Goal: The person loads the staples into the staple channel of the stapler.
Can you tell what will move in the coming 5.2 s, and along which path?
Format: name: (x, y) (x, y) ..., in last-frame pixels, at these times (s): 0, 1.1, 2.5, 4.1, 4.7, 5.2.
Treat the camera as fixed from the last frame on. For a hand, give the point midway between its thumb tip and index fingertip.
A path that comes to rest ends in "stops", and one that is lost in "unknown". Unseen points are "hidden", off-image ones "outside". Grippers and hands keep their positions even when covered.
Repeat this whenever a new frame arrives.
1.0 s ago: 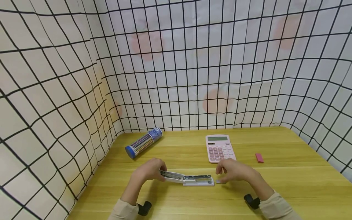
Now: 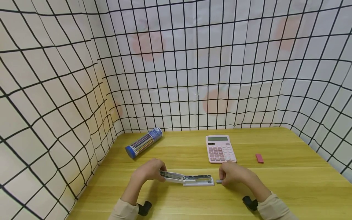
strip of silver staples: (219, 182) (215, 175) (208, 175) stops
right hand: (225, 182) (220, 176) (212, 176) (211, 179) stops

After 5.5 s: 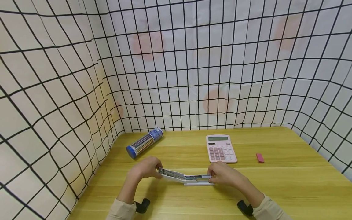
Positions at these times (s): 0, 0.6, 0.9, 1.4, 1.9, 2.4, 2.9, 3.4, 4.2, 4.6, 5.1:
white stapler: (188, 180) (189, 179) (190, 179) (192, 178) (195, 178) (197, 178) stops
left hand: (164, 174) (168, 172) (175, 168) (183, 167) (191, 166) (202, 169) (206, 171) (204, 175) (204, 174) (191, 159) (178, 145)
right hand: (211, 179) (211, 179) (212, 179) (212, 179) (211, 179) (211, 179) (212, 178) (213, 178) (213, 179) (221, 167) (218, 147)

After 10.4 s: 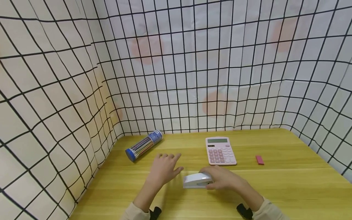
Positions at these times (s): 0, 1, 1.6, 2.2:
white stapler: (197, 181) (192, 183) (190, 183) hidden
left hand: (185, 161) (185, 171) (173, 179) unknown

